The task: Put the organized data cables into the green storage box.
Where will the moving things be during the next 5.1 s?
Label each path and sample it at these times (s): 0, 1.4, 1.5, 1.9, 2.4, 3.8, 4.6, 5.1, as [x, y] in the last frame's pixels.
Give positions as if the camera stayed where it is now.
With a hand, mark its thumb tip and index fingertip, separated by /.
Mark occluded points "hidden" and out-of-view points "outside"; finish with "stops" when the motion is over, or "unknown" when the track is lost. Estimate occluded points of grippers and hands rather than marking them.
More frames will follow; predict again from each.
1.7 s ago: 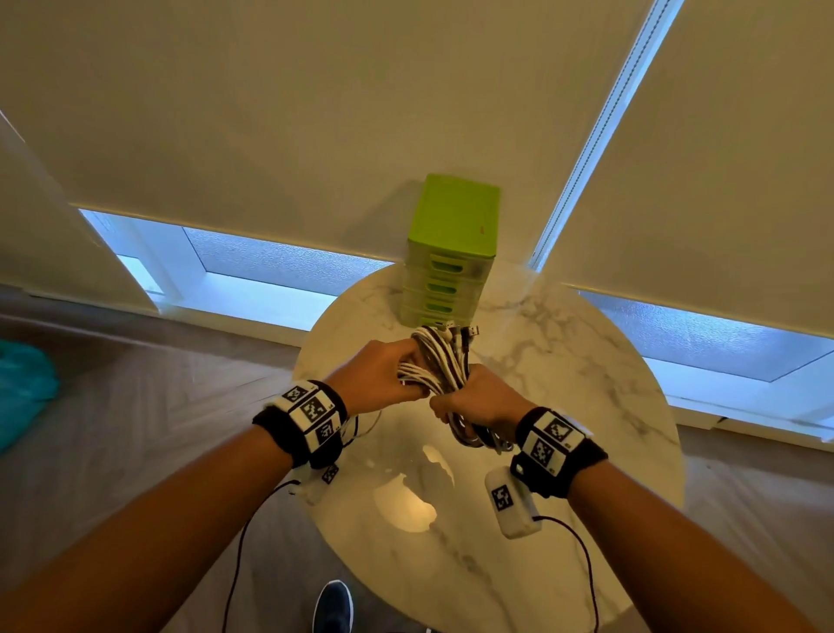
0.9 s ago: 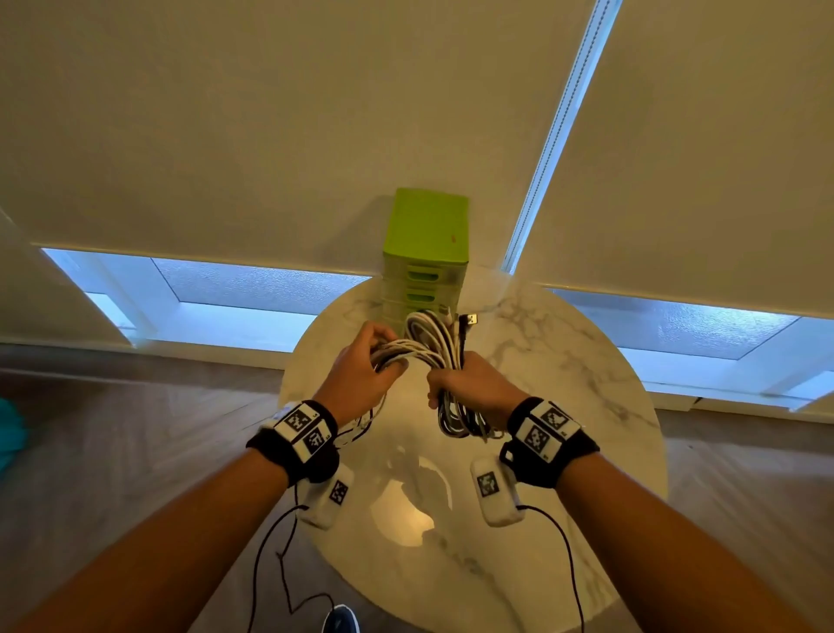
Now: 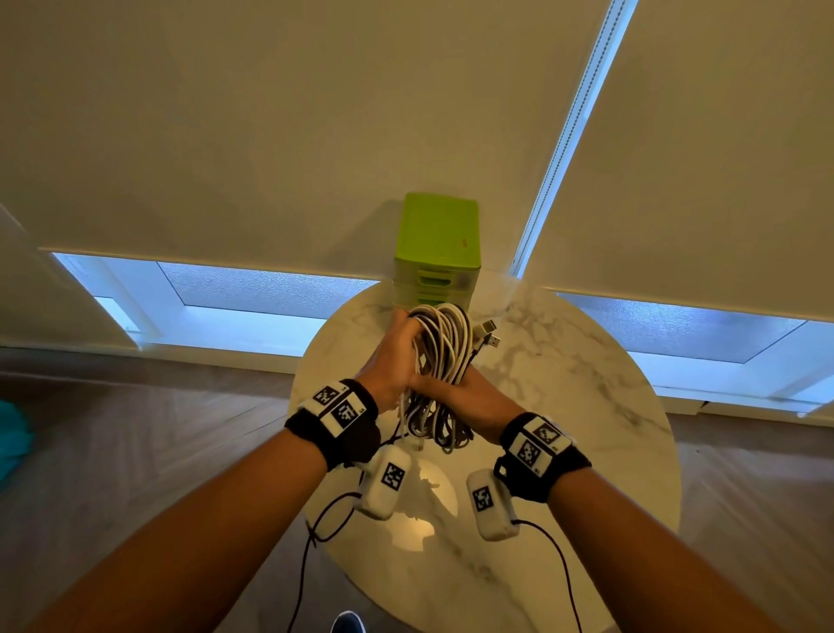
bundle of black and white data cables: [439, 373] [466, 342] [463, 345] [488, 343] [458, 379] [515, 354] [501, 367] [476, 377]
left hand: [419, 318]/[435, 318] [422, 406]/[428, 384] [419, 405]/[419, 382] [393, 399]/[377, 408] [435, 358]/[410, 365] [484, 309]/[463, 284] [454, 380]/[418, 351] [432, 375]/[434, 328]
right hand: [408, 374]/[404, 349] [432, 321]/[429, 334] [429, 335]/[430, 345] [453, 337]/[456, 340] [418, 392]/[421, 365] [484, 358]/[478, 362] [479, 377]/[475, 388] [449, 384]/[441, 391]

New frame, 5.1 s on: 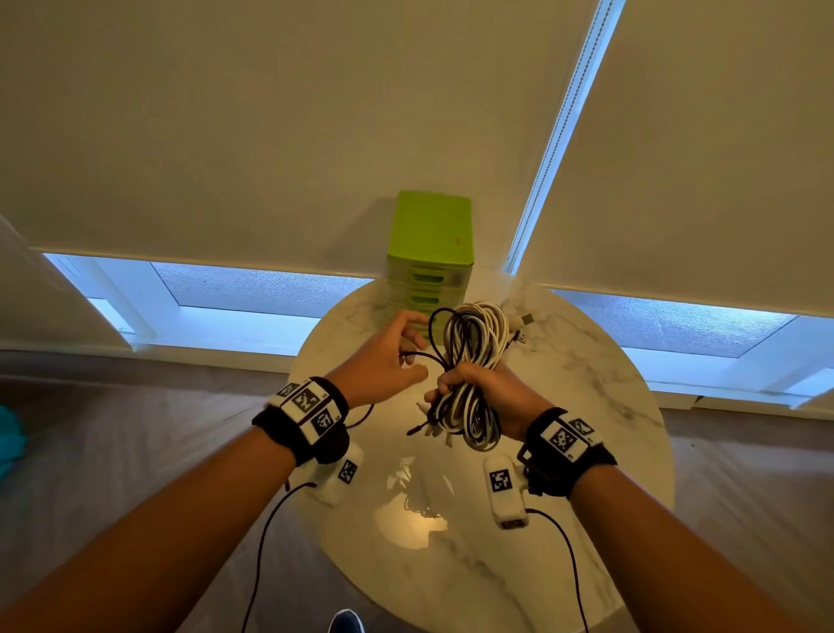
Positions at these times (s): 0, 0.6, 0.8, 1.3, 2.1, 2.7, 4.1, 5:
bundle of black and white data cables: [470, 373] [458, 374] [463, 383] [467, 378] [506, 346] [486, 363] [475, 372] [473, 357]
left hand: [427, 371]/[428, 325] [425, 320]/[450, 323] [435, 321]/[460, 322] [443, 316]/[457, 304] [424, 362]/[426, 392] [409, 352]/[400, 337] [427, 344]/[422, 314] [444, 331]/[446, 329]
right hand: [444, 381]/[436, 387] [432, 389]/[432, 384] [433, 396]/[427, 387] [443, 386]/[436, 378] [472, 342]/[465, 346] [458, 354]/[462, 361] [449, 378]/[444, 381] [444, 362]/[436, 350]

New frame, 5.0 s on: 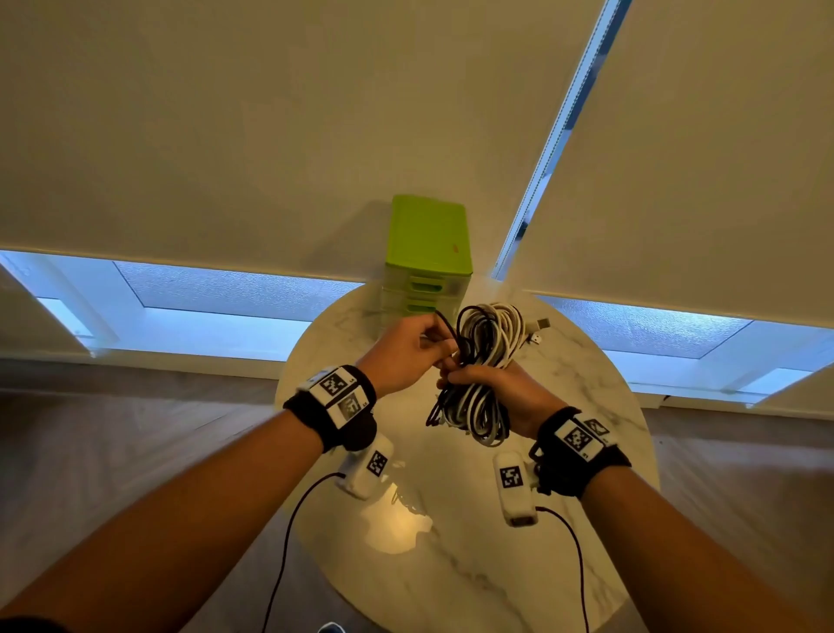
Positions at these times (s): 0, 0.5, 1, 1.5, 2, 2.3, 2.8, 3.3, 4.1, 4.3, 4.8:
bundle of black and white data cables: [481, 371] [490, 358] [458, 375] [441, 386] [452, 398] [476, 384] [479, 375] [468, 375] [478, 377] [487, 382] [467, 384]
clear plastic drawer with green handle: [408, 342] [408, 342] [408, 342] [408, 342] [408, 342] [408, 342] [408, 342] [408, 342] [412, 343] [412, 348] [407, 385]
left hand: [450, 344]/[453, 342] [414, 341]/[432, 407] [425, 347]/[432, 333] [420, 374]/[440, 356] [441, 368]/[441, 351] [457, 359]/[453, 342] [450, 367]/[473, 362] [437, 362]/[462, 357] [414, 341]/[423, 342] [412, 346]/[423, 351] [404, 407]/[423, 420]
right hand: [452, 377]/[443, 363] [465, 351]/[471, 339] [427, 374]/[424, 362] [410, 395]/[406, 380] [422, 411]/[416, 384] [444, 406]/[439, 363] [458, 390]/[450, 363] [449, 390]/[447, 369] [462, 393]/[458, 377] [471, 398]/[467, 384] [450, 401]/[446, 388]

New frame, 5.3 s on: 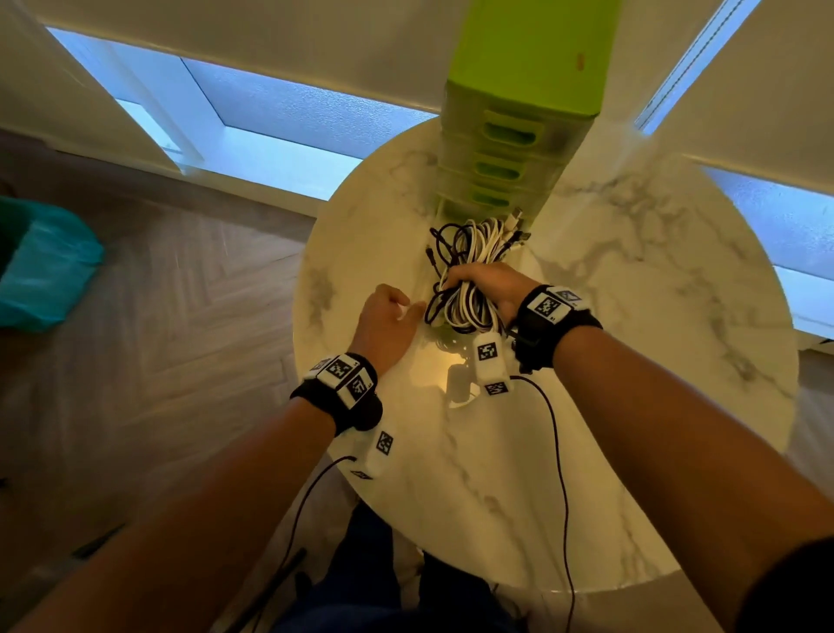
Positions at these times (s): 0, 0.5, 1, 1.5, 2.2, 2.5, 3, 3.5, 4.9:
bundle of black and white data cables: [470, 273] [466, 260] [470, 256] [468, 259] [473, 250] [470, 246] [462, 247] [464, 246] [460, 253]
left hand: [419, 301]/[406, 305] [419, 300]/[422, 273] [470, 314]/[443, 283] [484, 315]/[457, 263] [500, 301]/[474, 232] [495, 295]/[469, 259] [471, 297]/[467, 247] [474, 293]/[474, 223] [450, 240]/[439, 193]
right hand: [445, 289]/[444, 284] [436, 265]/[442, 259] [455, 218]/[479, 225] [489, 207]/[475, 234] [485, 234]/[468, 256] [474, 234]/[479, 222] [468, 247]/[484, 220] [463, 262]/[484, 223] [437, 328]/[466, 242]

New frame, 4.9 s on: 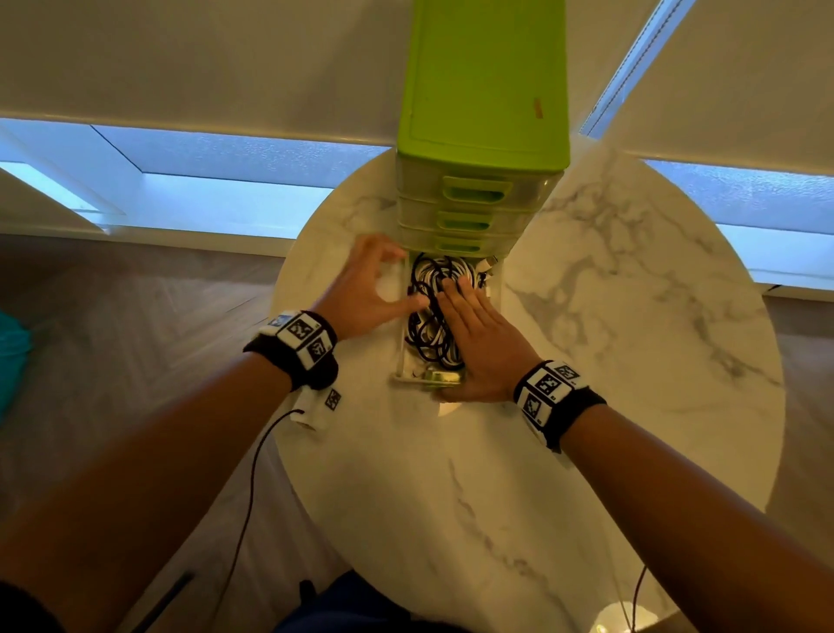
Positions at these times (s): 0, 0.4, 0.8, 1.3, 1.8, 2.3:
bundle of black and white data cables: [440, 309] [441, 305] [437, 298] [448, 290] [441, 276] [439, 270]
clear plastic drawer with green handle: [443, 322] [443, 322] [441, 312] [451, 305] [443, 291] [442, 283]
left hand: [428, 304]/[405, 249] [434, 231]/[412, 208] [430, 250]/[404, 208] [427, 243]/[409, 201] stops
right hand: [432, 397]/[443, 295] [434, 391]/[445, 286] [432, 379]/[442, 275] [440, 367]/[427, 293] [436, 329]/[431, 273] [445, 305]/[434, 271]

